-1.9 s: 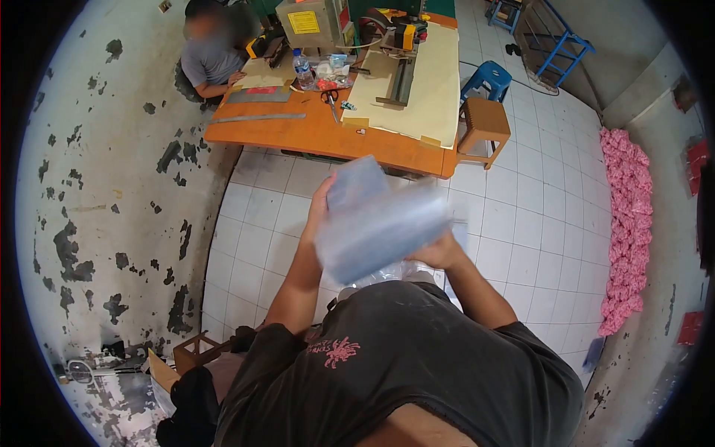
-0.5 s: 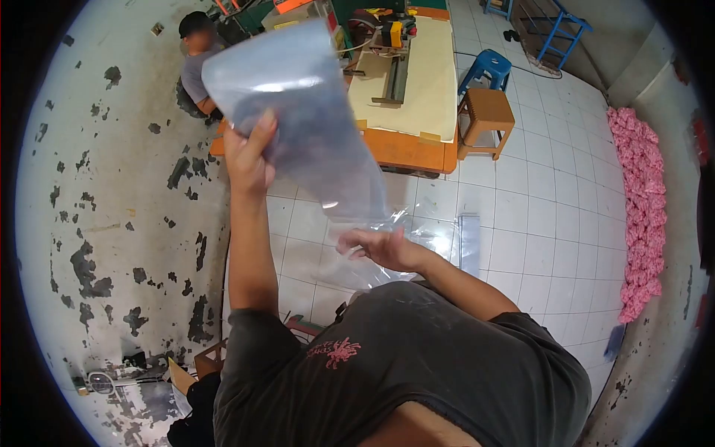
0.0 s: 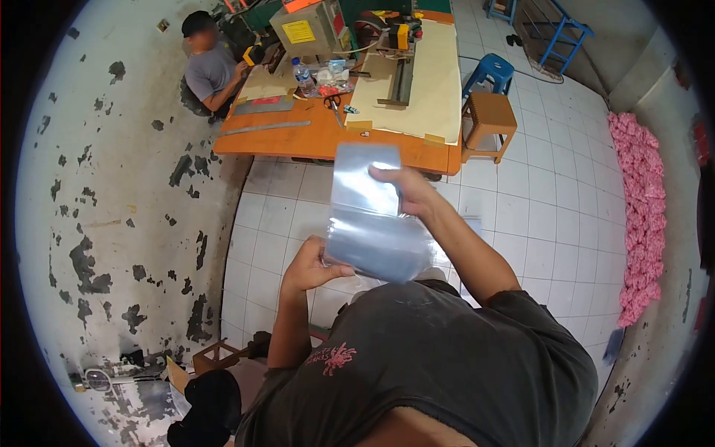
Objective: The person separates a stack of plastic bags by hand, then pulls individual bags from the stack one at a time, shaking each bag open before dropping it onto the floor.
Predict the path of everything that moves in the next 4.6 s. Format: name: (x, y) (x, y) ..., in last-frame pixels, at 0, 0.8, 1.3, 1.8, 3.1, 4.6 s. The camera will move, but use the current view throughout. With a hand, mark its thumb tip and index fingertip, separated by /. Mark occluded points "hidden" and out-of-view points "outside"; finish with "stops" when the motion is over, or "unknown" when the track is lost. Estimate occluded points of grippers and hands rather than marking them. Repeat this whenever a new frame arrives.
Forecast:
stack of clear plastic bags: (371, 218) (337, 263) (339, 206) (266, 132) (337, 223) (381, 206)
left hand: (347, 269)/(347, 250) (326, 209)/(344, 208) (303, 164)/(295, 152) (267, 167)/(254, 150) (303, 205)/(329, 194) (370, 279)/(379, 261)
right hand: (373, 168)/(363, 166) (376, 308)/(374, 295) (389, 266)/(390, 245) (386, 206)/(354, 225) (375, 259)/(367, 250) (388, 154)/(377, 151)

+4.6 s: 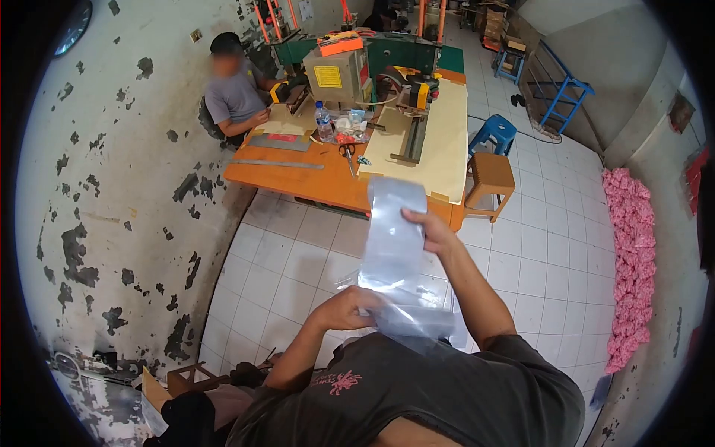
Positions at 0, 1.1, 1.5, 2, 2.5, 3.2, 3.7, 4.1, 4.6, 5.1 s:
stack of clear plastic bags: (395, 257) (386, 243) (371, 188) (399, 261) (395, 248) (378, 245) (406, 258) (396, 206) (375, 290) (374, 236)
left hand: (380, 321)/(391, 306) (355, 198)/(354, 192) (368, 218)/(365, 207) (383, 314)/(381, 308) (321, 221)/(374, 226) (355, 201)/(353, 194) (384, 303)/(391, 297) (326, 275)/(338, 262) (340, 220)/(370, 222) (347, 189)/(344, 182)
right hand: (405, 210)/(394, 206) (444, 309)/(439, 291) (495, 228)/(460, 229) (410, 212)/(402, 204) (437, 278)/(425, 259) (460, 305)/(458, 299) (446, 218)/(406, 221) (411, 204)/(406, 187) (417, 327)/(410, 312) (446, 300)/(447, 287)

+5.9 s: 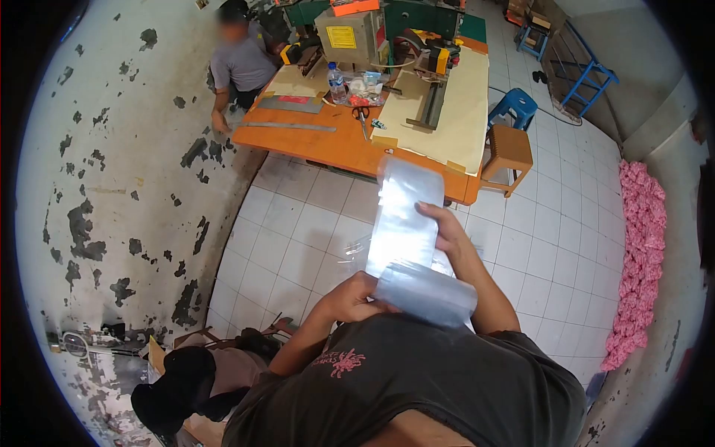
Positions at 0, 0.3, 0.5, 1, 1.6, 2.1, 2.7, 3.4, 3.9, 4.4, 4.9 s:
stack of clear plastic bags: (411, 246) (421, 160) (398, 268) (390, 232) (408, 205) (407, 159) (381, 255) (423, 269) (416, 139) (382, 253) (394, 278)
left hand: (387, 305)/(395, 299) (319, 239)/(328, 229) (303, 216)/(328, 207) (349, 178)/(360, 170) (382, 249)/(383, 221) (343, 260)/(355, 247) (343, 188)/(361, 185) (395, 299)/(400, 290) (316, 229)/(321, 220) (328, 184)/(368, 183) (406, 227)/(419, 228)
right hand: (426, 198)/(409, 194) (436, 186)/(432, 158) (433, 249)/(417, 237) (433, 276)/(424, 246) (434, 234)/(393, 235) (420, 177)/(419, 154) (436, 308)/(418, 279) (448, 207)/(399, 213) (431, 167)/(426, 150) (420, 306)/(413, 292) (435, 303)/(429, 293)

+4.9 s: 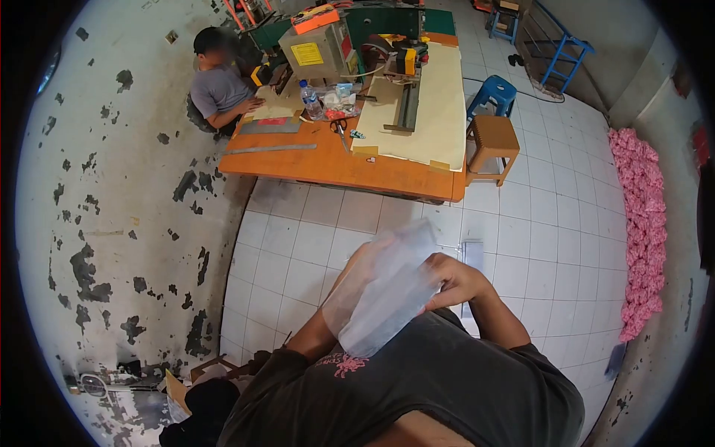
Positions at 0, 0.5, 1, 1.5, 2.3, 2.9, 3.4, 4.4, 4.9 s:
stack of clear plastic bags: (382, 288) (348, 238) (370, 212) (388, 187) (379, 252) (356, 175) (406, 247) (356, 246) (401, 222)
left hand: (389, 236)/(404, 234) (307, 195)/(303, 184) (352, 259)/(353, 242) (344, 276)/(352, 266) (346, 204)/(348, 196) (349, 217)/(348, 207) (384, 307)/(389, 301) (333, 190)/(333, 184) (384, 274)/(386, 258)
right hand: (422, 309)/(416, 299) (426, 275)/(429, 263) (448, 198)/(398, 206) (403, 179)/(401, 161) (425, 305)/(418, 286) (439, 207)/(423, 198) (419, 201)/(411, 195) (439, 278)/(440, 258) (454, 188)/(413, 193)

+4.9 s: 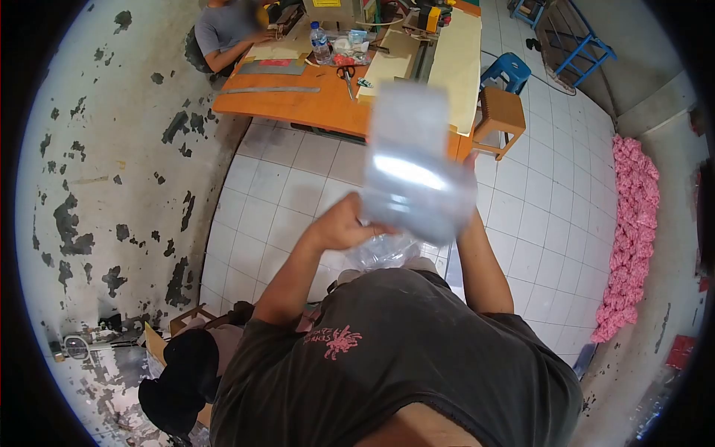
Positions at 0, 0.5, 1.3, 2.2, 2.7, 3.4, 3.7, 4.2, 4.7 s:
stack of clear plastic bags: (413, 173) (429, 125) (377, 118) (443, 116) (370, 195) (420, 210) (389, 153) (373, 245) (461, 138)
left hand: (391, 226)/(395, 210) (303, 185)/(322, 181) (363, 116)/(363, 98) (298, 176)/(315, 170) (337, 135)/(345, 129) (388, 241)/(397, 237) (355, 226)/(357, 220) (315, 161)/(361, 164) (347, 186)/(358, 207)
right hand: (472, 148)/(425, 146) (448, 165)/(443, 136) (495, 195)/(477, 171) (452, 153)/(442, 126) (426, 252)/(426, 238) (445, 139)/(405, 138) (412, 129)/(405, 117) (423, 270)/(412, 261) (503, 126)/(491, 108)

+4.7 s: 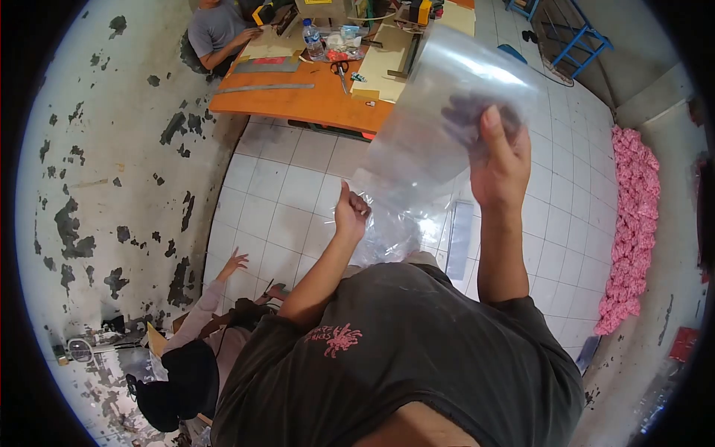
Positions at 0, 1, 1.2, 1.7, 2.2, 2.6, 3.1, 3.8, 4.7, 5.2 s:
stack of clear plastic bags: (447, 123) (444, 80) (441, 66) (392, 212) (339, 117) (415, 198) (412, 114) (386, 206) (298, 101) (302, 85)
single clear plastic bag: hidden hidden hidden hidden hidden hidden hidden hidden (409, 201) (393, 235)
left hand: (341, 179)/(352, 199) (393, 240)/(394, 242) (360, 229)/(399, 225) (349, 163)/(359, 157) (340, 130)/(342, 122) (394, 243)/(407, 240) (333, 202)/(338, 199) (336, 155)/(347, 151) (285, 87)/(285, 81) (276, 80)/(276, 68)
right hand: (488, 108)/(477, 92) (467, 73)/(465, 60) (470, 100)/(469, 77) (433, 231)/(428, 213) (481, 172)/(451, 174) (447, 143)/(398, 154) (437, 113)/(431, 97) (422, 247)/(414, 218) (439, 190)/(431, 185) (458, 185)/(418, 205)

